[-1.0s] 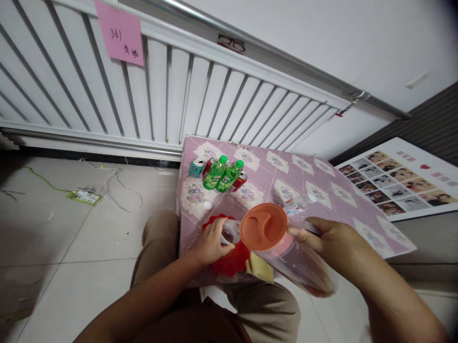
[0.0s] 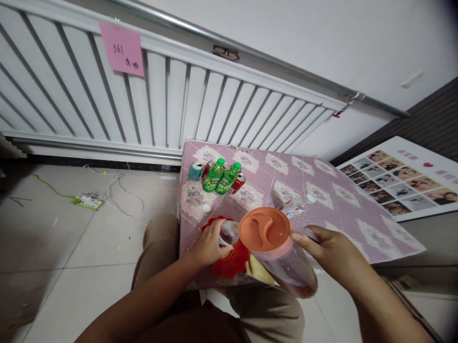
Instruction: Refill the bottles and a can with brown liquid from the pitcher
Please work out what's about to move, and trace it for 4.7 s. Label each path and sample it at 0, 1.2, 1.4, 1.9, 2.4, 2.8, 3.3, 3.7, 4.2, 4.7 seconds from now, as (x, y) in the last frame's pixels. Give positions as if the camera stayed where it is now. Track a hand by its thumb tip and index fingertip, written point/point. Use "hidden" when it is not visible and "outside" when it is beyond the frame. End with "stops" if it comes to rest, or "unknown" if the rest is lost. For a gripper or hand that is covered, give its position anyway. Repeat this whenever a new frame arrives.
clear pitcher with orange lid: (276, 250) (281, 250) (280, 250) (287, 247) (291, 250) (304, 237) (274, 206) (261, 198) (257, 198) (257, 198)
right hand: (286, 232)/(302, 249) (313, 245)/(313, 260) (314, 245)/(314, 261) (327, 253)/(321, 260) (327, 259)/(324, 270) (349, 247)/(352, 267) (306, 209)/(300, 224) (284, 204)/(279, 217) (283, 215)/(282, 213) (270, 259)/(266, 252)

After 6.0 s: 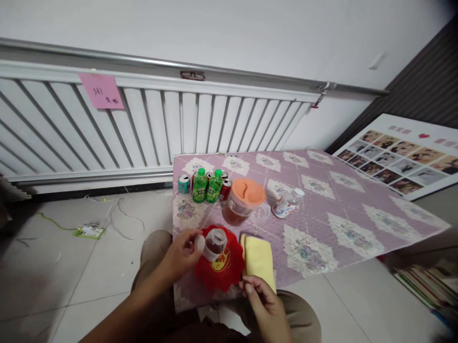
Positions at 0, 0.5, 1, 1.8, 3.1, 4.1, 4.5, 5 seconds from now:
white bottle cap: (200, 243) (219, 286) (238, 242) (220, 234) stops
left hand: (199, 248)/(202, 234) (220, 300)/(226, 277) (216, 262)/(207, 229) (223, 253)/(216, 228) (222, 252)/(216, 228) (221, 251)/(214, 227) stops
right hand: (245, 283)/(239, 279) (222, 285)/(213, 275) (233, 247)/(234, 234) (227, 241)/(206, 231) (223, 241)/(212, 227) (216, 241)/(221, 227) stops

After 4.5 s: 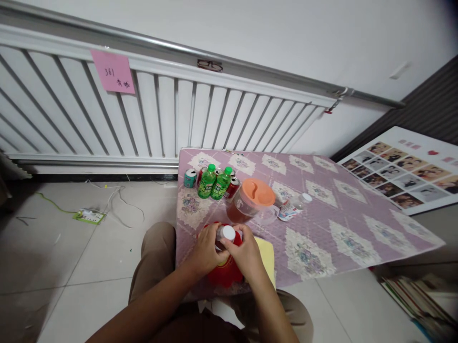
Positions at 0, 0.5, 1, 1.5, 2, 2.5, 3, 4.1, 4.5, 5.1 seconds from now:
white bottle cap: (228, 232) (228, 233) (227, 232) (223, 230) (221, 227) (220, 227) (223, 227) (225, 229) (223, 228) (228, 231)
yellow cloth: (265, 260) (265, 260) (265, 260) (265, 260) (265, 260) (263, 266) (268, 259) (237, 235) (239, 257) (241, 251)
right hand: (224, 239)/(230, 228) (224, 236)/(228, 228) (225, 237)/(227, 226) (274, 258)/(268, 253) (266, 261)/(266, 252) (245, 279)/(248, 252) (267, 263)/(263, 252) (237, 233)/(233, 220) (237, 259)/(234, 243) (235, 252)/(240, 235)

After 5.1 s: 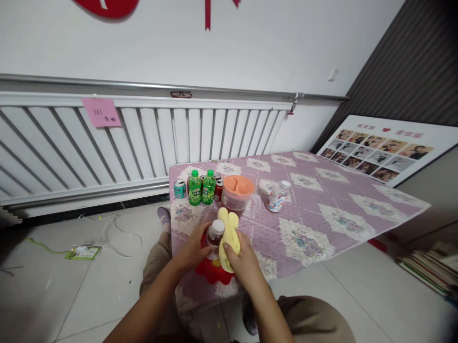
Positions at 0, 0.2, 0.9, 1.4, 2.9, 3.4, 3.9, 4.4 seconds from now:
clear plastic bottle: (214, 239) (212, 234) (214, 236) (213, 237) (209, 228) (204, 226) (211, 241) (208, 241)
white bottle cap: (218, 226) (215, 224) (216, 226) (215, 226) (200, 208) (198, 213) (209, 230) (209, 230)
left hand: (212, 248)/(212, 223) (215, 245)/(208, 225) (214, 247)/(213, 224) (213, 249)/(204, 225) (216, 235)/(207, 215) (216, 234)/(202, 220) (213, 247)/(206, 232) (213, 248)/(204, 229)
right hand: (226, 243)/(229, 228) (222, 251)/(227, 234) (224, 245)/(229, 229) (223, 245)/(228, 228) (232, 248)/(229, 231) (220, 255)/(224, 233) (226, 249)/(227, 229) (222, 250)/(227, 231)

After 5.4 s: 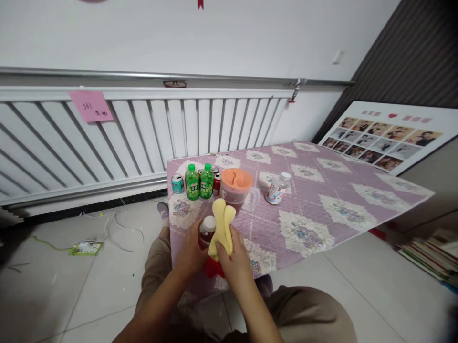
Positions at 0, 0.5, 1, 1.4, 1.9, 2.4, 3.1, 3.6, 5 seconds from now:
clear plastic bottle: (208, 232) (207, 232) (207, 233) (206, 232) (206, 231) (205, 230) (200, 223) (190, 212) (225, 235)
white bottle cap: (210, 223) (210, 222) (209, 222) (209, 221) (209, 221) (208, 220) (179, 203) (169, 198) (223, 220)
yellow cloth: (222, 228) (222, 231) (225, 226) (199, 217) (218, 223) (220, 225) (223, 240) (217, 259) (259, 249)
right hand: (219, 242)/(225, 222) (220, 243)/(226, 225) (226, 237)/(228, 221) (207, 234)/(199, 216) (221, 229)/(220, 219) (219, 235)/(224, 221) (225, 236)/(221, 229) (228, 252)/(222, 248) (224, 248)/(232, 226)

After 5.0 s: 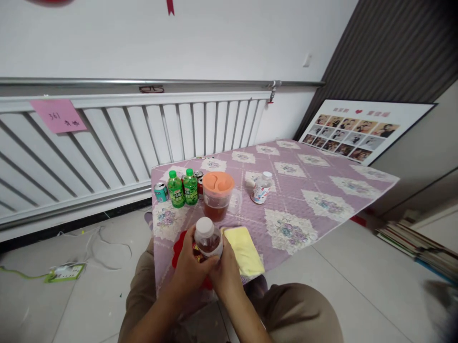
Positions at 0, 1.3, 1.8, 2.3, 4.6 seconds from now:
clear plastic bottle: (208, 242) (276, 200) (276, 199) (277, 198) (271, 197)
white bottle cap: (205, 227) (284, 184) (284, 183) stops
left hand: (215, 256)/(198, 225) (170, 238)/(168, 237) (171, 237)/(168, 238) (172, 234)/(172, 235) (181, 193)/(175, 184)
right hand: (207, 257)/(215, 231) (267, 207)/(275, 202) (267, 205)/(275, 200) (267, 205)/(284, 201) (229, 233)/(228, 231)

